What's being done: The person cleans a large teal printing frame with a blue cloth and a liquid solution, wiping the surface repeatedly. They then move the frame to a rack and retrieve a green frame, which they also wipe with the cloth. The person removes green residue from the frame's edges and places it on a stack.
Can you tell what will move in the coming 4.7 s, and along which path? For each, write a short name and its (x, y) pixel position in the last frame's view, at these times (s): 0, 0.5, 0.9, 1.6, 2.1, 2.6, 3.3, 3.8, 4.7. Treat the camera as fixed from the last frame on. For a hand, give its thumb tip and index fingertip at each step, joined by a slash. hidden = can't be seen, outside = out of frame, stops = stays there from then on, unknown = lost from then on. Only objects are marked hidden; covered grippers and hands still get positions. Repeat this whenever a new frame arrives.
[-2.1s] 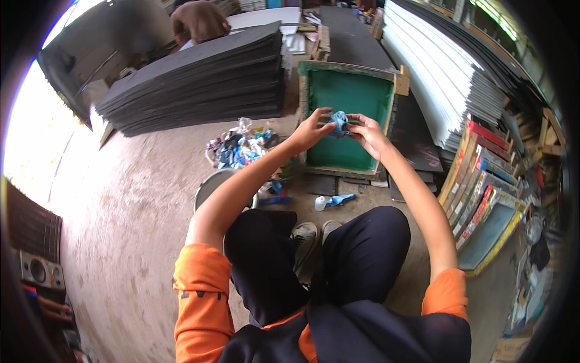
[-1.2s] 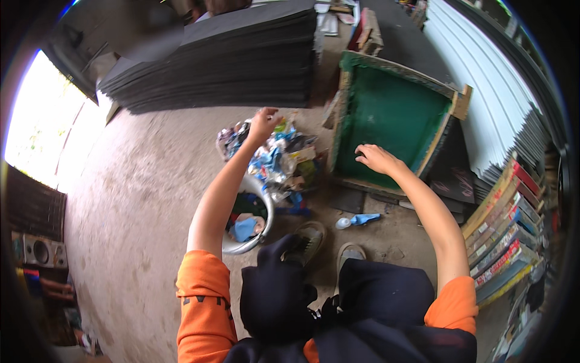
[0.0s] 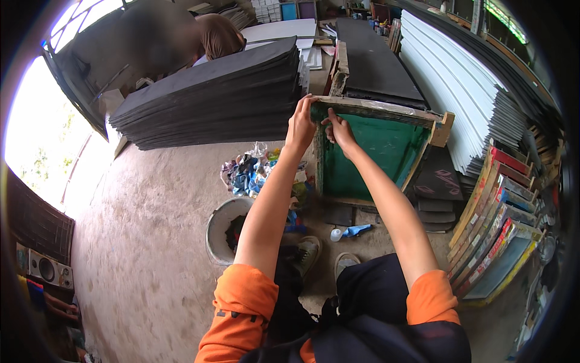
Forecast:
green-stained tape strip: hidden hidden hidden (375, 137) (381, 143) (390, 143) (395, 159) (392, 156) (404, 167)
left hand: (308, 115)/(314, 98) (328, 104)/(316, 91) (333, 106)/(323, 95) (333, 103)/(322, 93) (347, 107)/(346, 90) (373, 112)/(361, 98) (369, 106)/(358, 93) (373, 111)/(361, 97) (395, 116)/(382, 101)
right hand: (328, 108)/(323, 125) (329, 111)/(325, 124) (329, 116)/(330, 128) (380, 157)/(385, 166) (387, 164)/(390, 174) (398, 158)/(401, 168) (399, 183)/(400, 191) (397, 159)/(407, 162) (396, 128)/(397, 137)

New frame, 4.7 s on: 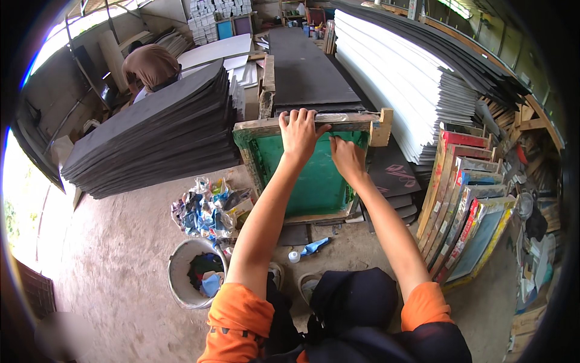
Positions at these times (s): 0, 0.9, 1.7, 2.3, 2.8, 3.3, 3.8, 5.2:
wooden printing frame with green mesh: (310, 171) (310, 167) (306, 157) stops
green-stained tape strip: (348, 177) (367, 207) (348, 169) (283, 180) (224, 194) (195, 181) (226, 220) (222, 220)
left hand: (328, 126)/(313, 113) (326, 120)/(310, 108) (307, 142)/(301, 125) (265, 156)/(256, 136) (194, 171)/(188, 166) (198, 188)/(199, 178) (225, 216)/(223, 211) (233, 203)/(229, 192)
right hand: (332, 138)/(335, 147) (371, 211)/(371, 219) (349, 173)/(359, 183) (284, 177)/(306, 175) (256, 180)/(265, 180) (237, 176)/(242, 175) (244, 209)/(249, 207) (292, 202)/(299, 201)

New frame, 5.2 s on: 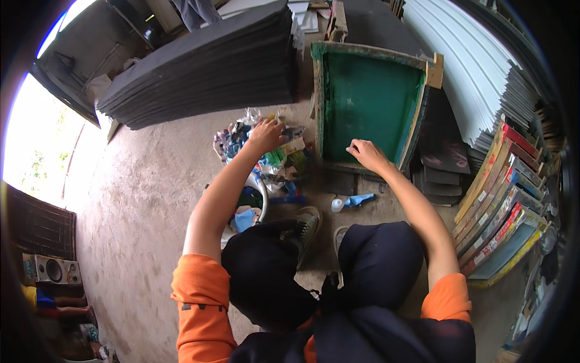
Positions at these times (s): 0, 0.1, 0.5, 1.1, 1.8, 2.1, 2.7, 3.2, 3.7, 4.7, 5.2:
green-stained tape strip: (326, 104) (326, 104) (326, 104) (326, 104) (326, 104) (326, 104) (326, 104) (326, 104) (326, 104) (326, 104) (331, 141)
left hand: (281, 139)/(279, 128) (287, 147)/(286, 137) (307, 162)/(307, 150) (314, 163)/(310, 148) (313, 165)/(309, 150) (314, 165)/(309, 150) (315, 164)/(311, 149) stops
right hand: (345, 149)/(352, 150) (342, 159)/(350, 160) (331, 171)/(334, 166) (325, 168)/(325, 162) (323, 169)/(324, 157) (324, 168)/(325, 156) (326, 167)/(327, 156) (324, 169)/(325, 156) (328, 164)/(331, 159) (329, 161)/(331, 164) (349, 155)/(356, 154)

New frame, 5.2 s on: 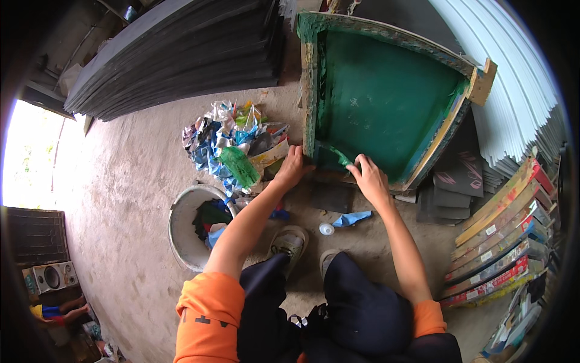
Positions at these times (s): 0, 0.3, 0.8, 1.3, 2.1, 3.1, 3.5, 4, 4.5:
wooden printing frame with green mesh: (381, 104) (381, 104) (381, 104) (381, 104) (388, 110) (390, 149) (396, 151) (398, 150) (393, 139)
green-stained tape strip: (330, 150) (327, 150) (337, 132) (348, 129) (326, 131) (359, 155) (357, 153) (349, 171) (358, 179)
left hand: (312, 167)/(305, 146) (316, 148)/(304, 122) (316, 140)/(309, 112) (307, 134)/(298, 98) (315, 37)/(314, 12) (303, 77)/(316, 49) (305, 77)/(324, 48) (320, 78)/(330, 60) (323, 64)/(325, 55)
right hand: (351, 165)/(360, 163) (336, 164)/(349, 151) (349, 132)/(351, 134) (399, 154)/(407, 157) (319, 111)/(337, 87) (377, 159)/(378, 146) (394, 159)/(400, 149) (330, 118)/(344, 101) (338, 107)/(344, 108)

